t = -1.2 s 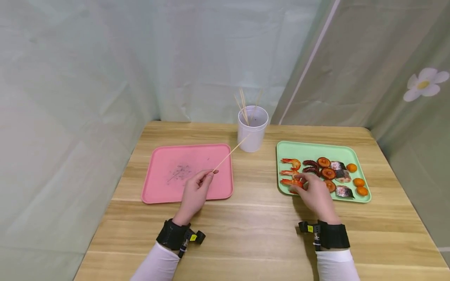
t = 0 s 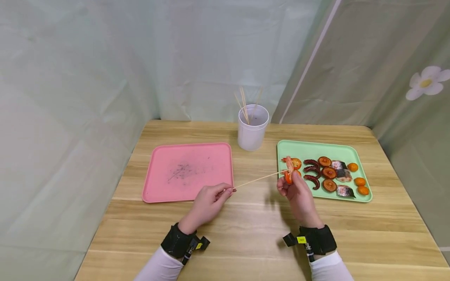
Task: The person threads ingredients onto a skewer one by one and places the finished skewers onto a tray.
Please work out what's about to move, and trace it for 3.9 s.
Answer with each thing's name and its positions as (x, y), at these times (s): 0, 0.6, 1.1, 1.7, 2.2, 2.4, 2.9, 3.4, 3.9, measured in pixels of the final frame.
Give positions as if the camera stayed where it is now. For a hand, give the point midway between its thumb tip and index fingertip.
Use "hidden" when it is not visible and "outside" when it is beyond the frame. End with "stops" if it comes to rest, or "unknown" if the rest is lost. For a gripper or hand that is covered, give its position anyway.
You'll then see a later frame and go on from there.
wooden skewer: (257, 180) (258, 179) (257, 179) (251, 165) (251, 168) stops
orange shrimp: (289, 172) (287, 171) (282, 174) (277, 158) (258, 166) (238, 178) (238, 180) stops
left hand: (227, 191) (226, 191) (224, 190) (220, 179) (223, 180) (227, 182) stops
right hand: (284, 174) (282, 176) (277, 177) (271, 162) (251, 175) (236, 187) (234, 189) (230, 192) (230, 190)

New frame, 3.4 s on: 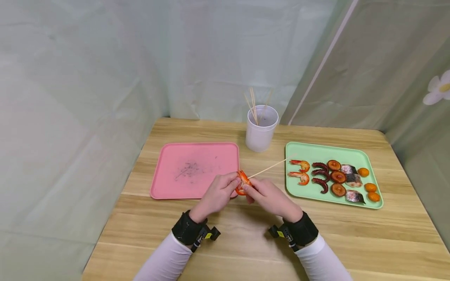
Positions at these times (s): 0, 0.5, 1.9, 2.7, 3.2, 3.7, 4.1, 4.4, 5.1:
wooden skewer: (260, 173) (260, 172) (256, 157) (256, 157) (256, 159) (258, 166) stops
orange shrimp: (243, 183) (242, 182) (234, 175) (234, 175) (234, 176) (237, 180) stops
orange shrimp: (301, 177) (301, 177) (297, 175) (301, 173) (300, 158) (295, 154) (290, 154) (289, 152) (287, 156)
left hand: (235, 184) (236, 183) (224, 176) (223, 176) (224, 177) (227, 181) stops
right hand: (237, 192) (237, 190) (288, 177) (292, 175) (294, 156) (291, 149) (285, 149) (284, 149) (283, 154)

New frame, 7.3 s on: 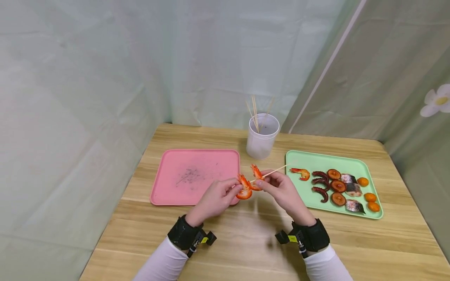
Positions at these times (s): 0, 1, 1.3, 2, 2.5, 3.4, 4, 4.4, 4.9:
orange shrimp: (302, 173) (302, 173) (301, 173) (300, 172) (301, 173) (301, 173) (300, 166) (300, 160) (297, 159)
right hand: (249, 179) (258, 175) (274, 168) (296, 172) (295, 173) (294, 173) (293, 165) (294, 161) (294, 160)

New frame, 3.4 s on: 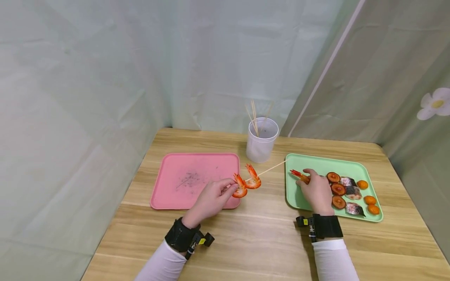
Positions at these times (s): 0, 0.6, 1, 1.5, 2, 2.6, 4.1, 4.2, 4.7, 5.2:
orange shrimp: (301, 176) (299, 169) (299, 163) (296, 162) (293, 162) (293, 163) (276, 172) (276, 172) (268, 178) (259, 169)
right hand: (294, 176) (292, 168) (293, 164) (293, 163) (291, 163) (290, 165) (273, 173) (272, 175) (264, 180) (262, 177)

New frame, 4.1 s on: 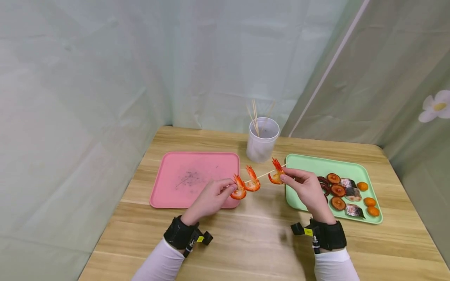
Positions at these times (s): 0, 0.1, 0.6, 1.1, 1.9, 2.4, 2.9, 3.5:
wooden skewer: (262, 176) (262, 175) (261, 179) (254, 171) (172, 181) stops
orange shrimp: (239, 188) (239, 188) (241, 190) (235, 186) (171, 190) stops
orange shrimp: (252, 180) (252, 180) (255, 181) (247, 175) (172, 179) stops
orange shrimp: (277, 173) (277, 172) (269, 178) (259, 170) (176, 169) stops
left hand: (230, 190) (230, 191) (232, 192) (223, 187) (161, 194) (159, 195) (156, 194) (155, 189)
right hand: (274, 173) (272, 176) (265, 181) stops

